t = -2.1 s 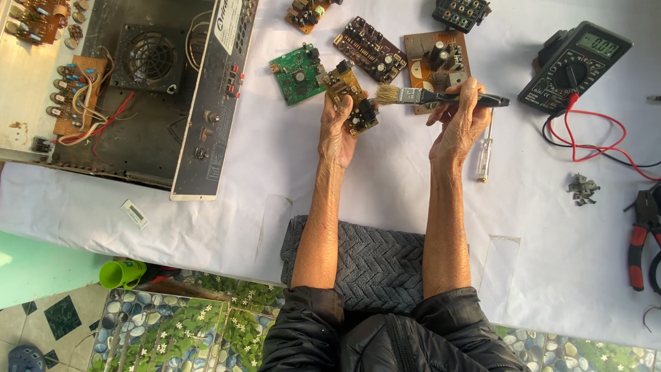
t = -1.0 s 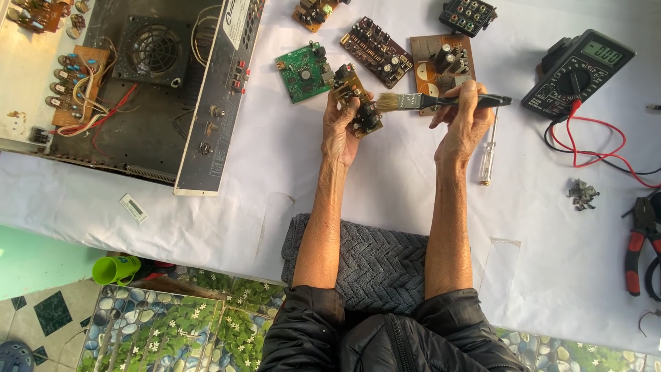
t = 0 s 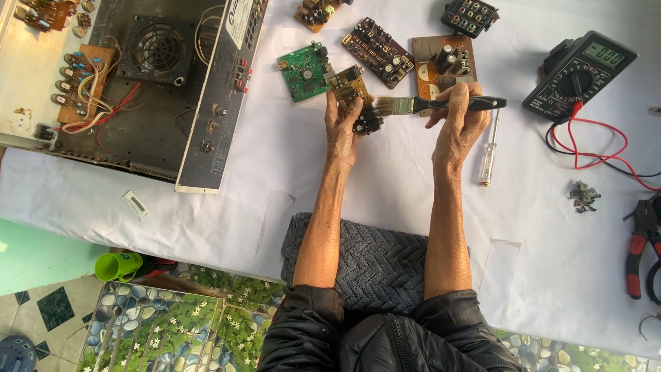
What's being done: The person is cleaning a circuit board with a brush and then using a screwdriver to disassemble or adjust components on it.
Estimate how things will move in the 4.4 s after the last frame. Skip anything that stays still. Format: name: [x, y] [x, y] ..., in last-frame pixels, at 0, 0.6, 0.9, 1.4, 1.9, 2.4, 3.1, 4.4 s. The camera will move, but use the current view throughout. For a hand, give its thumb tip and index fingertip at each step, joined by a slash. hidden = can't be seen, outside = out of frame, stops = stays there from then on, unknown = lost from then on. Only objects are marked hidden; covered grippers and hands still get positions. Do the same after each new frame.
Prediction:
yellow circuit board: [354, 99] [362, 102] [366, 102] [368, 105] [370, 100] [371, 98] [368, 95] [359, 93]
left hand: [359, 96]/[349, 79] [368, 99]/[358, 82] [371, 101]/[363, 85] [371, 102]/[364, 86] [352, 95]/[354, 75] [362, 98]/[357, 68] [361, 98]/[355, 71] [355, 94]/[354, 75]
right hand: [462, 85]/[439, 99] [467, 83]/[443, 94] [471, 84]/[447, 90] [469, 83]/[446, 90] [479, 81]/[454, 88] [460, 80]/[437, 93] [434, 84]/[437, 89] [461, 81]/[449, 88]

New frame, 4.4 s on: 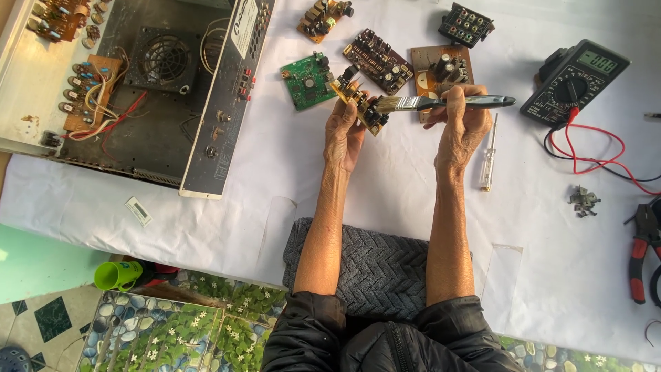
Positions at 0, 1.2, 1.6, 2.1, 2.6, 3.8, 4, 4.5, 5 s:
black-handled paintbrush: [443, 102] [446, 102] [441, 104] [441, 103] [450, 101] [428, 152] stops
clear-handled tester screwdriver: [490, 152] [490, 152] [490, 152] [490, 152] [490, 152] [490, 152] [493, 157] [467, 106] [441, 101]
right hand: [458, 88]/[446, 95] [463, 88]/[447, 95] [452, 88]/[439, 94] [455, 87]/[439, 96] [468, 89]/[453, 97] [484, 168]/[491, 149] [490, 171]/[503, 150] [480, 96]/[498, 73] [465, 85]/[460, 84]

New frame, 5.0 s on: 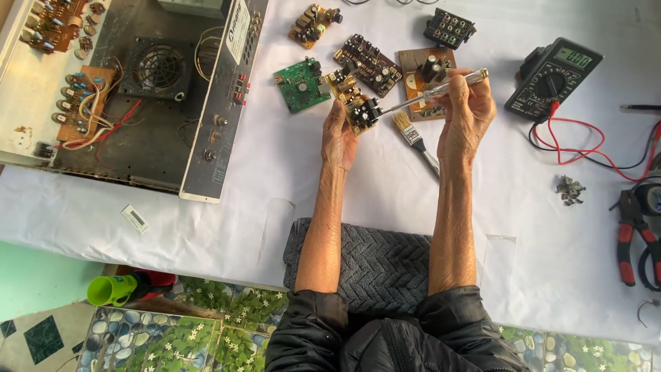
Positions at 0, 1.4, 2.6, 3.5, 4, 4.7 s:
yellow circuit board: [352, 99] [369, 99] [372, 108] stops
clear-handled tester screwdriver: [432, 93] [413, 92] [403, 96] [404, 96] [405, 92] [395, 96]
left hand: [339, 103]/[350, 89] [351, 102]/[373, 93] stops
right hand: [453, 77]/[448, 78] [410, 82]/[418, 81] [408, 83]/[415, 80] [415, 77]/[420, 80] [418, 76]/[425, 78] [415, 79]/[416, 81]

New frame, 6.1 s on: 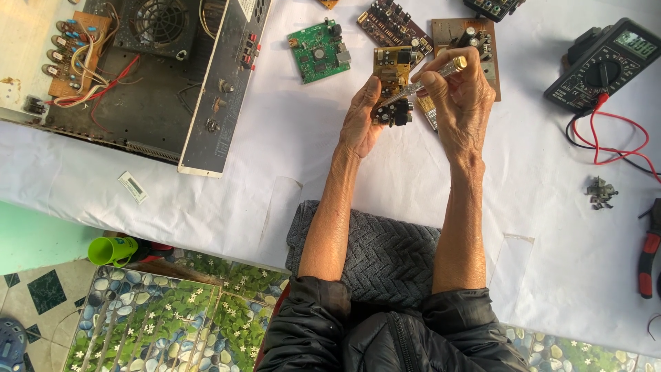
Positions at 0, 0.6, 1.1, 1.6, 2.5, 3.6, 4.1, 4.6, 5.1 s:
yellow circuit board: [393, 86] [389, 83] [387, 83] [387, 83] [386, 83] [387, 81] [384, 80] [378, 79] [378, 79]
clear-handled tester screwdriver: [417, 86] [425, 82] [426, 81] [425, 84] [433, 80] [417, 89] [412, 91] stops
left hand: [377, 81]/[393, 71] [372, 78]/[393, 70] [372, 79]/[392, 70] [372, 78]/[394, 69] [371, 77]/[393, 71] [373, 77]/[396, 75] [369, 77]/[386, 69] [363, 76]/[381, 66] [363, 76]/[379, 65]
right hand: [426, 68]/[432, 66] [435, 64]/[456, 44] [439, 62]/[457, 45] [437, 64]/[450, 48] [447, 59]/[457, 56] [410, 81]/[417, 76] [404, 87]/[407, 82] stops

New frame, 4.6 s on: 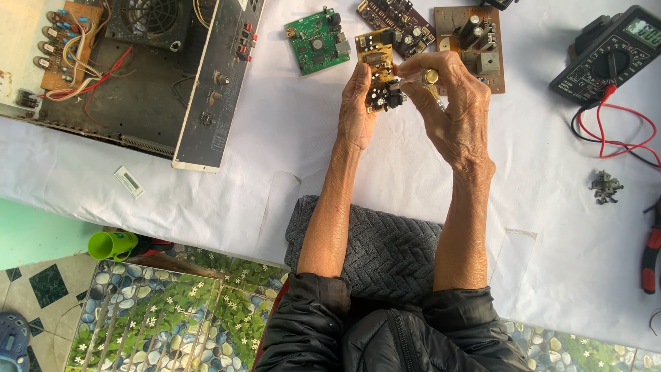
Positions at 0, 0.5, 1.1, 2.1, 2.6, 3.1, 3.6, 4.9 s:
yellow circuit board: [379, 70] [379, 69] [380, 72] [385, 71] [385, 71] [389, 71] stops
clear-handled tester screwdriver: [411, 83] [410, 81] [413, 78] [438, 67] [436, 65] [446, 63] [430, 66] [426, 69]
left hand: [363, 67]/[382, 56] [363, 67]/[380, 55] [364, 68]/[386, 56] [361, 66]/[389, 58] [362, 67]/[392, 57] stops
right hand: [405, 79]/[405, 72] [404, 78]/[405, 71] [410, 71]/[414, 65] [442, 51]/[449, 50] [445, 50]/[454, 51] [454, 45]/[463, 47] [434, 51]/[443, 52] [427, 58]/[438, 33]

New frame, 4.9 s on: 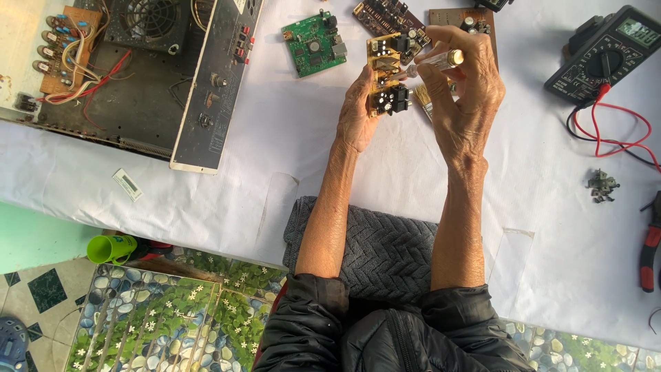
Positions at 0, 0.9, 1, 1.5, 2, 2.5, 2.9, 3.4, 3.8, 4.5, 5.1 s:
yellow circuit board: [389, 74] [387, 74] [385, 74] [385, 76] [387, 76] [378, 79] [376, 79] [376, 81] [377, 81] [382, 77] [387, 78]
left hand: [367, 67]/[392, 60] [364, 69]/[392, 61] [363, 69]/[391, 61] [363, 69]/[391, 61] [380, 72]/[390, 57] [374, 67]/[381, 59] [368, 65]/[378, 61] [367, 67]/[379, 59] [367, 66]/[382, 58] [368, 65]/[389, 63] [365, 66]/[380, 48]
right hand: [421, 59]/[431, 34] [434, 52]/[441, 51] [433, 53]/[442, 51] [426, 54]/[431, 55] [429, 53]/[437, 53] [430, 54]/[441, 51] [432, 53]/[445, 50] [435, 52]/[447, 50] [428, 53]/[438, 51] [410, 58]/[417, 57] [404, 63]/[411, 55]

